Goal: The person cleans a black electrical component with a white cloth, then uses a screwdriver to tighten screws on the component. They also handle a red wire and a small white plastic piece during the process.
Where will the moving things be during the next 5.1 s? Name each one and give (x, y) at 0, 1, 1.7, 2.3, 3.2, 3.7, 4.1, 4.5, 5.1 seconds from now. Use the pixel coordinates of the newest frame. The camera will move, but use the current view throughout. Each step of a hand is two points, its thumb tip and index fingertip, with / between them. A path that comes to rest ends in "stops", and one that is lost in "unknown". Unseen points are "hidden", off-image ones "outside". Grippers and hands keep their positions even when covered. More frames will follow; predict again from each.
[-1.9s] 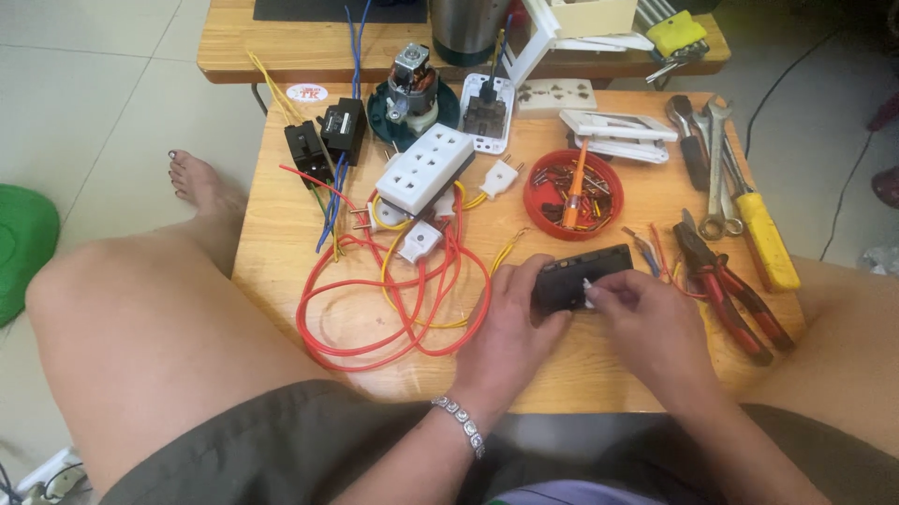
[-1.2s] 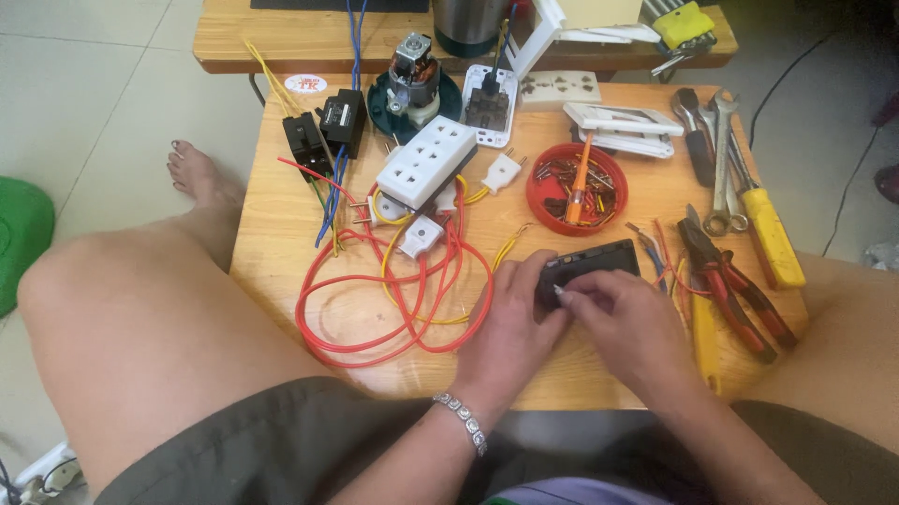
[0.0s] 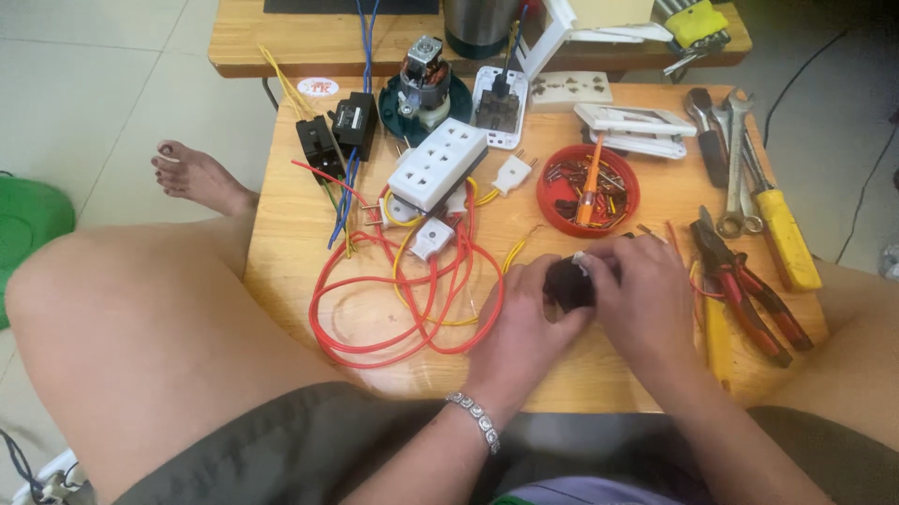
black electrical socket component: (576, 279) (598, 276) (587, 278) (590, 276) (604, 304) (599, 296) (582, 283) stops
small white cloth wad: (580, 261) (633, 239) (603, 257) (613, 252) (660, 252) (629, 205) (606, 213) stops
left hand: (589, 322)/(557, 263) (578, 319)/(555, 269) (589, 322)/(552, 266) (593, 321)/(555, 267) (587, 286)/(560, 290) (564, 270)/(563, 287) (539, 269)/(548, 271) (542, 271)/(546, 266) (532, 268)/(539, 255)
right hand: (586, 264)/(590, 261) (643, 238)/(650, 240) (605, 259)/(606, 251) (614, 256)/(618, 253) (661, 242)/(671, 239) (634, 209)/(640, 190) (615, 218)/(626, 204) (654, 237)/(656, 230) (631, 250)/(628, 239)

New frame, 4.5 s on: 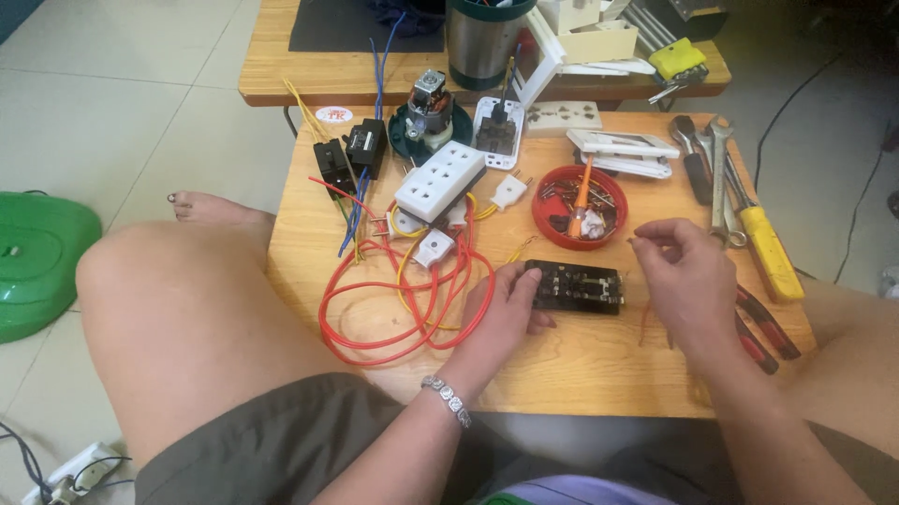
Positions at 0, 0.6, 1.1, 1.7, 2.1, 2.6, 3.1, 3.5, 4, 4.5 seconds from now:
orange screwdriver: (580, 203) (580, 203) (580, 203) (580, 203) (580, 203) (580, 203) (580, 203) (589, 194) (611, 190) (615, 290)
left hand: (535, 277)/(540, 273) (526, 274)/(534, 264) (530, 274)/(535, 261) (533, 276)/(535, 255) (529, 276)/(539, 252) (535, 277)/(546, 270) stops
right hand: (640, 247)/(642, 241) (618, 259)/(616, 249) (606, 277)/(605, 265) (684, 275)/(695, 278) (673, 296)/(694, 291) (643, 292)/(674, 307) (599, 223)/(615, 227) (584, 204)/(591, 202) (610, 193)/(616, 202) (630, 316)/(620, 292)

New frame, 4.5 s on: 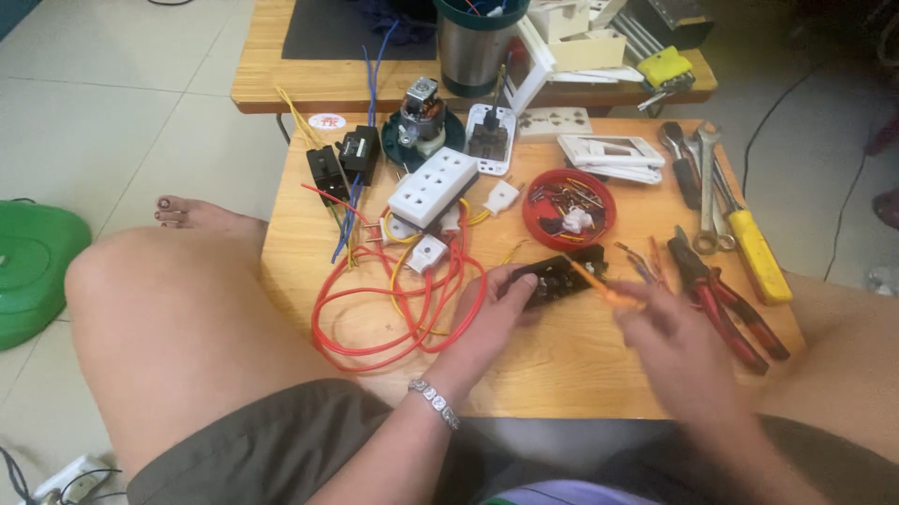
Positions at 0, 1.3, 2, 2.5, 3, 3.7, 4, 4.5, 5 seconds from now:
orange screwdriver: (607, 290) (605, 356) (597, 343) (595, 343) (598, 346) (595, 343) stops
left hand: (529, 280)/(539, 275) (542, 296)/(549, 283) (542, 293)/(547, 279) (538, 292)/(548, 288) (542, 294)/(548, 286) (541, 293)/(549, 285) (527, 274)/(536, 280) (532, 280)/(541, 280) (534, 283)/(542, 278)
right hand: (622, 315)/(613, 292) (615, 360)/(579, 357) (614, 360)/(584, 362) (607, 369)/(598, 353) (602, 371)/(596, 356) (609, 373)/(599, 341) (607, 374)/(595, 343) (605, 361)/(592, 338) (607, 361)/(591, 337)

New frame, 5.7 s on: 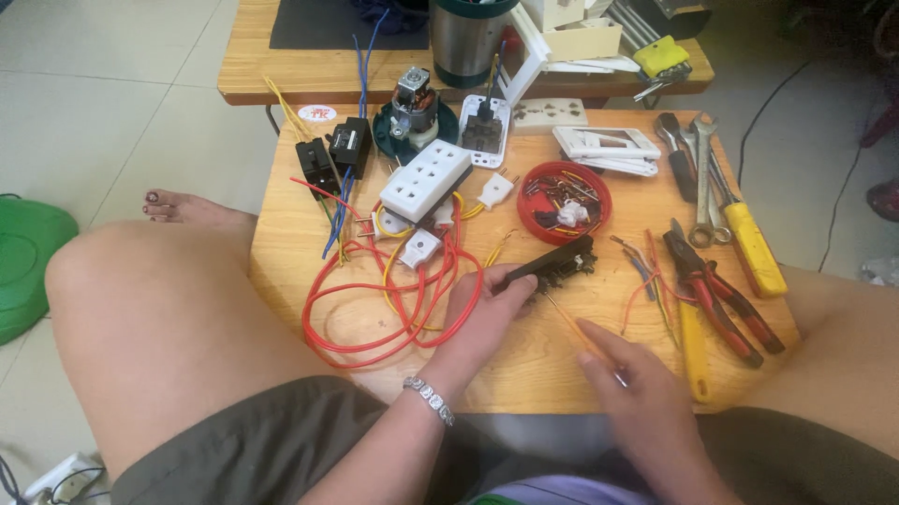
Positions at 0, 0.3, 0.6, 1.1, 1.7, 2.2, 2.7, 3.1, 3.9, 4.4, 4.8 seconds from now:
black electrical socket component: (549, 265) (553, 266) (553, 264) (554, 266) (551, 266) (541, 259) (577, 261) (604, 267) (591, 275) (599, 272) (585, 271)
left hand: (529, 283)/(537, 281) (532, 284)/(540, 280) (531, 281)/(541, 278) (534, 282)/(540, 285) (530, 283)/(538, 282) (519, 270)/(530, 269) (535, 275)/(557, 270) (517, 267)/(521, 254) (543, 285)/(541, 272) (539, 291)/(541, 278) (547, 295)/(552, 285)
right hand: (589, 367)/(586, 332) (593, 367)/(588, 334) (590, 364)/(587, 338) (590, 369)/(588, 333) (603, 351)/(587, 339) (592, 369)/(594, 338) (611, 289)/(589, 286) (635, 279)/(609, 272) (613, 278)/(593, 280) (608, 283)/(598, 285) (602, 274)/(589, 282)

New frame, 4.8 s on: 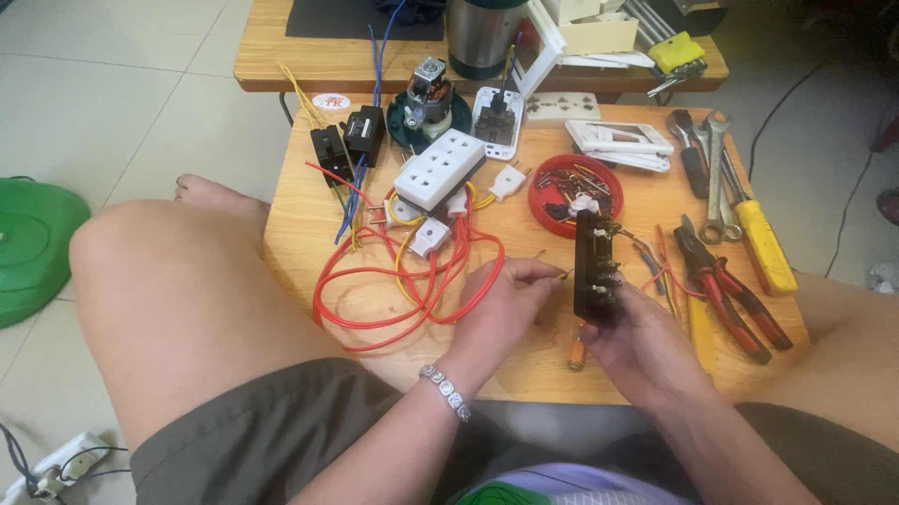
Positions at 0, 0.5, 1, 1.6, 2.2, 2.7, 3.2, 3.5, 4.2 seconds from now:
black electrical socket component: (596, 268) (589, 270) (597, 269) (587, 272) (590, 268) (584, 269) (547, 256) (549, 256) (558, 258)
left hand: (557, 291)/(562, 281) (553, 290)/(557, 286) (560, 281)/(574, 272) (573, 273)/(571, 284) (561, 275)/(570, 265) (572, 272)/(573, 268) (539, 270)/(542, 268) (547, 269)/(539, 262) (561, 276)/(552, 265)
right hand: (612, 271)/(599, 278) (613, 278)/(585, 278) (619, 274)/(596, 273) (613, 274)/(595, 272) (619, 272)/(596, 275) (615, 272)/(595, 273) (568, 306)/(583, 274) (578, 290)/(577, 280) (582, 284)/(582, 285)

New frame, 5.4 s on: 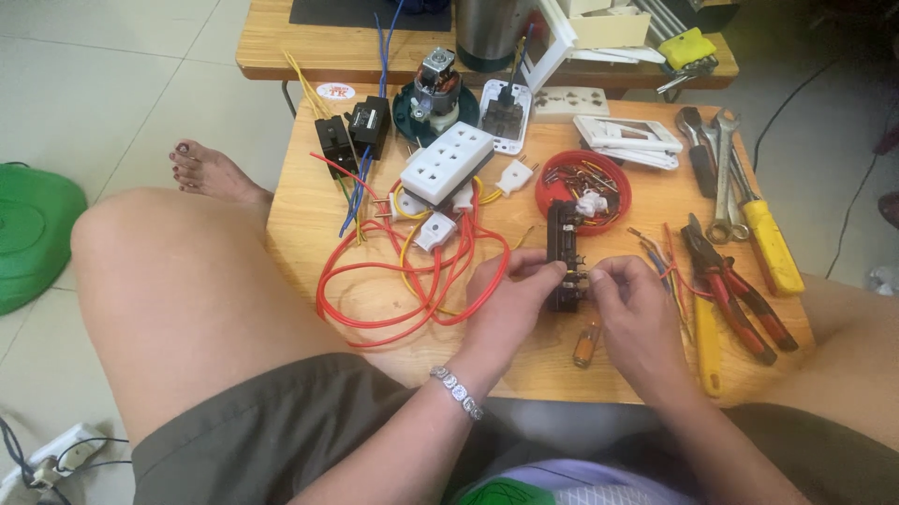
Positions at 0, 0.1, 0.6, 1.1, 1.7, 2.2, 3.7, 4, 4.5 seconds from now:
right hand: (594, 277)/(589, 283) (591, 279)/(588, 283) (585, 286)/(581, 287) (579, 290)/(581, 289) (578, 286)/(579, 284) (581, 280)/(576, 281) (577, 283)/(572, 282) (600, 262)/(606, 259) (610, 257)/(587, 269)

